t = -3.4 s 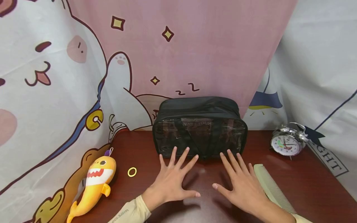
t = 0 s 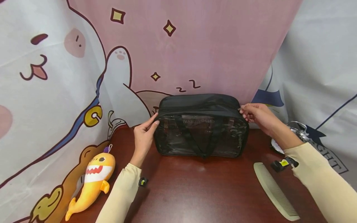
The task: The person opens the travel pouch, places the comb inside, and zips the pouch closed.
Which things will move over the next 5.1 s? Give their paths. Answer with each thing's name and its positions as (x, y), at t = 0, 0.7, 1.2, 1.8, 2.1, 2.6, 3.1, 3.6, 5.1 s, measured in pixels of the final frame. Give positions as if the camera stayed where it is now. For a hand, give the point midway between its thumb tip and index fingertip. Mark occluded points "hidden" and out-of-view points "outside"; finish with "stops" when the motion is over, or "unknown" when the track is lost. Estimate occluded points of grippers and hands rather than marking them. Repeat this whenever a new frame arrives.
left hand: (161, 117) (161, 117) (161, 117) (162, 117) (162, 117) (161, 117) (162, 118) (160, 115) (190, 108)
right hand: (245, 109) (225, 99) (213, 100) (187, 102) (178, 101) (167, 106) (166, 108) (173, 104) (284, 174)

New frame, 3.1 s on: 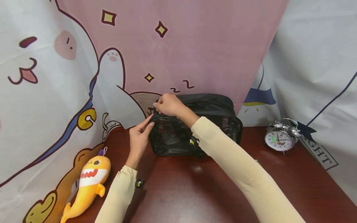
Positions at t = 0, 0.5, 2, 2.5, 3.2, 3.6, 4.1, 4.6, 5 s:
pale green comb: (267, 189) (267, 189) (267, 189) (270, 185) (271, 182) (272, 155) (247, 82) (200, 85) (188, 107)
left hand: (156, 118) (154, 116) (184, 108) (186, 110) (186, 110) (186, 109) stops
right hand: (160, 109) (166, 104) (278, 171) (270, 177) (270, 174) (272, 150) (256, 81) (209, 84) (198, 106)

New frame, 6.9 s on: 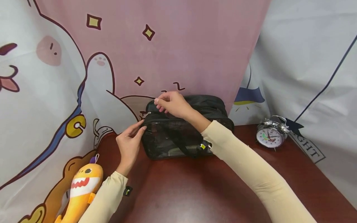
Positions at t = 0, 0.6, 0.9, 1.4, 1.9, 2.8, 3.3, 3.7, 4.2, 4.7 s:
right hand: (159, 103) (148, 115) (146, 119) (152, 116) (157, 115) (172, 105) (186, 100) (202, 97) (221, 99) (233, 104)

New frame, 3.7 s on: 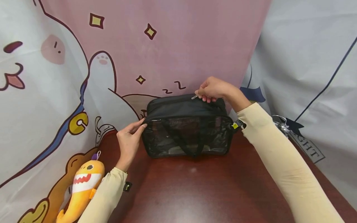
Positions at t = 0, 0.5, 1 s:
right hand: (202, 96) (221, 98) (233, 104)

